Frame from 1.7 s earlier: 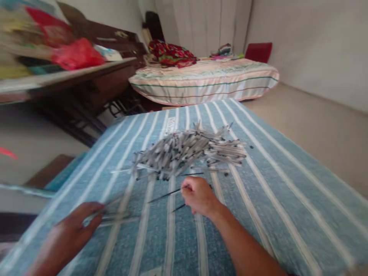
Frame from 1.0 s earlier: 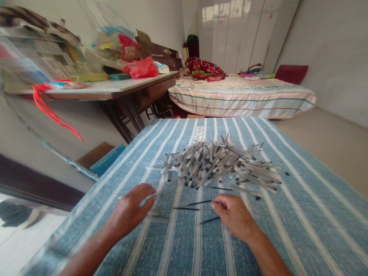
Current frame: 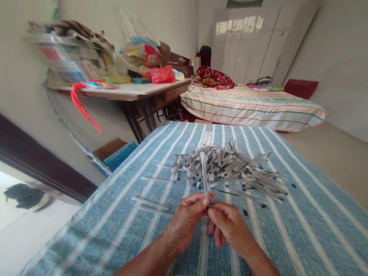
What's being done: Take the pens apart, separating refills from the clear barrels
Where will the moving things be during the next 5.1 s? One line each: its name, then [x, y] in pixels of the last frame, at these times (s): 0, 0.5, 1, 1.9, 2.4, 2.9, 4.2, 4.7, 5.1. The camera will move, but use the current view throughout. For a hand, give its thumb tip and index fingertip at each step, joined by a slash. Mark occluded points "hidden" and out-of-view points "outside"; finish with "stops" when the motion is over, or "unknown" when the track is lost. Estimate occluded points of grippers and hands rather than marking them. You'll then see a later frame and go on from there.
clear pen barrel: [205, 176] [183, 194] [184, 194] [181, 194] [180, 194] [179, 193] [147, 182] [145, 182] [151, 186]
black pen refill: hidden hidden hidden hidden hidden [204, 204] [219, 214] [219, 209] [217, 207]
left hand: [208, 201]/[211, 200] [197, 198]/[200, 201] [197, 196]/[198, 198] [197, 195]/[198, 199] [196, 195]/[197, 197] [194, 193]/[195, 197] [162, 185]/[151, 177] [170, 187]/[170, 187] [177, 185]/[179, 183]
right hand: [210, 208]/[208, 219] [210, 215]/[214, 228] [214, 204]/[211, 214] [213, 205]/[212, 211] [214, 203]/[211, 209] [212, 207]/[215, 211] [227, 215]/[230, 222] [231, 202]/[232, 207] [227, 200]/[227, 204]

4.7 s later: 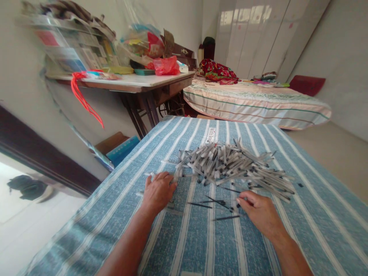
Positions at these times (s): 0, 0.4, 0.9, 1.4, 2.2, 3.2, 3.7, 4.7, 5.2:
clear pen barrel: hidden hidden hidden [210, 199] [204, 206] [206, 203] [207, 204] [172, 186] [165, 192]
clear pen barrel: hidden hidden hidden hidden [186, 187] [186, 187] [186, 187] [186, 187] [192, 191]
left hand: [175, 182]/[175, 183] [183, 181]/[184, 179] [210, 178]/[214, 176] [226, 204]/[228, 200] [211, 210]/[204, 216] [210, 206]/[206, 212] [211, 206]/[207, 213] [176, 198]/[176, 200] [191, 193]/[192, 194]
right hand: [238, 199]/[239, 204] [234, 197]/[234, 201] [233, 197]/[232, 200] [232, 202]/[236, 217] [225, 207]/[228, 215] [226, 206]/[225, 201] [227, 204]/[228, 208] [243, 201]/[246, 209] [240, 198]/[241, 203]

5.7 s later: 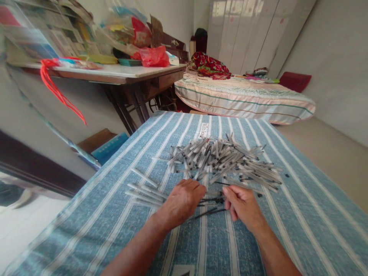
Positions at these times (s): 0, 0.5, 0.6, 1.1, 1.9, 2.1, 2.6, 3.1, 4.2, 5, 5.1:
clear pen barrel: [195, 193] [204, 197] [204, 197] [204, 197] [204, 196] [205, 196] [205, 195] [204, 195] [174, 185] hidden hidden
black pen refill: hidden hidden hidden hidden hidden hidden hidden hidden [225, 187] [214, 191] [214, 191]
left hand: [201, 195]/[200, 200] [205, 199]/[204, 205] [205, 199]/[203, 205] [205, 198]/[205, 202] [205, 197]/[205, 202] [205, 198]/[205, 202] [206, 197]/[205, 202] [204, 196]/[204, 201] [177, 187]/[179, 189] unknown
right hand: [224, 190]/[227, 203] [223, 191]/[225, 204] [222, 192]/[224, 205] [223, 191]/[223, 202] [223, 193]/[222, 197] [223, 193]/[221, 196] [223, 196]/[222, 196] [225, 194]/[226, 195] [242, 188]/[243, 196] [247, 190]/[246, 190] [248, 190]/[248, 192]

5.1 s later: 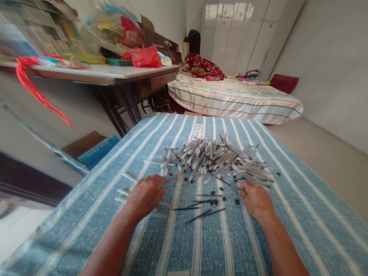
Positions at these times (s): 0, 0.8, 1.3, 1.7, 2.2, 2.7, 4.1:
left hand: [165, 188]/[168, 185] [206, 195]/[208, 209] [205, 209]/[201, 218] [204, 208]/[198, 216] stops
right hand: [242, 190]/[242, 192] [211, 204]/[209, 213] [217, 196]/[221, 213] [216, 197]/[219, 210] [215, 200]/[216, 203] [218, 196]/[218, 204] [215, 202]/[215, 203]

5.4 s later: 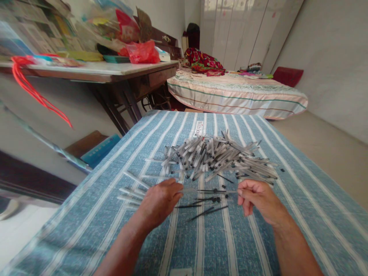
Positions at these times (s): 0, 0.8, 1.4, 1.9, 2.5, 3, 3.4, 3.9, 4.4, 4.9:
pile of clear pens: [217, 156] [217, 156] [217, 156] [223, 157] [228, 157] [231, 156] [230, 154] [227, 151] stops
clear pen barrel: [178, 191] [161, 184] [158, 182] [155, 181] stops
clear pen barrel: hidden hidden hidden hidden hidden hidden [199, 166] [187, 175] [203, 190] [201, 193]
black pen refill: [223, 192] [214, 193] [211, 193] [211, 193] [211, 193] [211, 193] [211, 193] [211, 193] hidden hidden
left hand: [180, 194]/[180, 200] [173, 183]/[169, 181] [169, 178]/[156, 156] [188, 177]/[184, 155] [207, 169]/[202, 154] [211, 165]/[208, 153] [199, 167]/[201, 163] [188, 175]/[195, 170] [202, 193]/[208, 187] [200, 195]/[201, 201]
right hand: [236, 191]/[239, 198] [230, 192]/[227, 195] [230, 183]/[229, 186] [234, 180]/[231, 183] [232, 181]/[230, 183] [230, 180]/[225, 181] [228, 179]/[221, 176] [226, 173]/[221, 169] [209, 191]/[216, 206] [217, 191]/[221, 211]

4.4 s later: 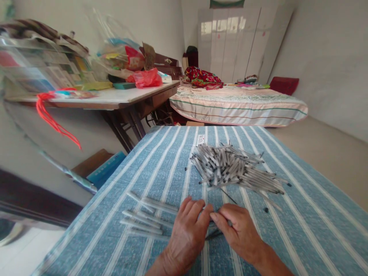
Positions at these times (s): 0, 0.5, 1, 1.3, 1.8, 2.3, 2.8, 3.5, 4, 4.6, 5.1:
clear pen barrel: [208, 212] [206, 216] [210, 220] [211, 222] [211, 222] [210, 221] [210, 221] [208, 219] [201, 219] [171, 190] [173, 179]
left hand: [206, 216]/[213, 209] [205, 218]/[207, 224] [213, 227]/[211, 235] [212, 226]/[210, 233] [212, 226]/[209, 232] [210, 225]/[209, 231] [211, 224]/[209, 231] [209, 222]/[208, 228] [210, 222]/[208, 227] [173, 193]/[179, 190] [201, 183]/[200, 187]
right hand: [214, 214]/[222, 230] [222, 213]/[228, 236] [221, 215]/[225, 235] [220, 220]/[223, 230] [219, 221]/[223, 228] [220, 216]/[225, 227] [217, 221]/[220, 222] [222, 218]/[226, 221] [226, 214]/[228, 212] [243, 212]/[242, 208] [239, 203]/[240, 208]

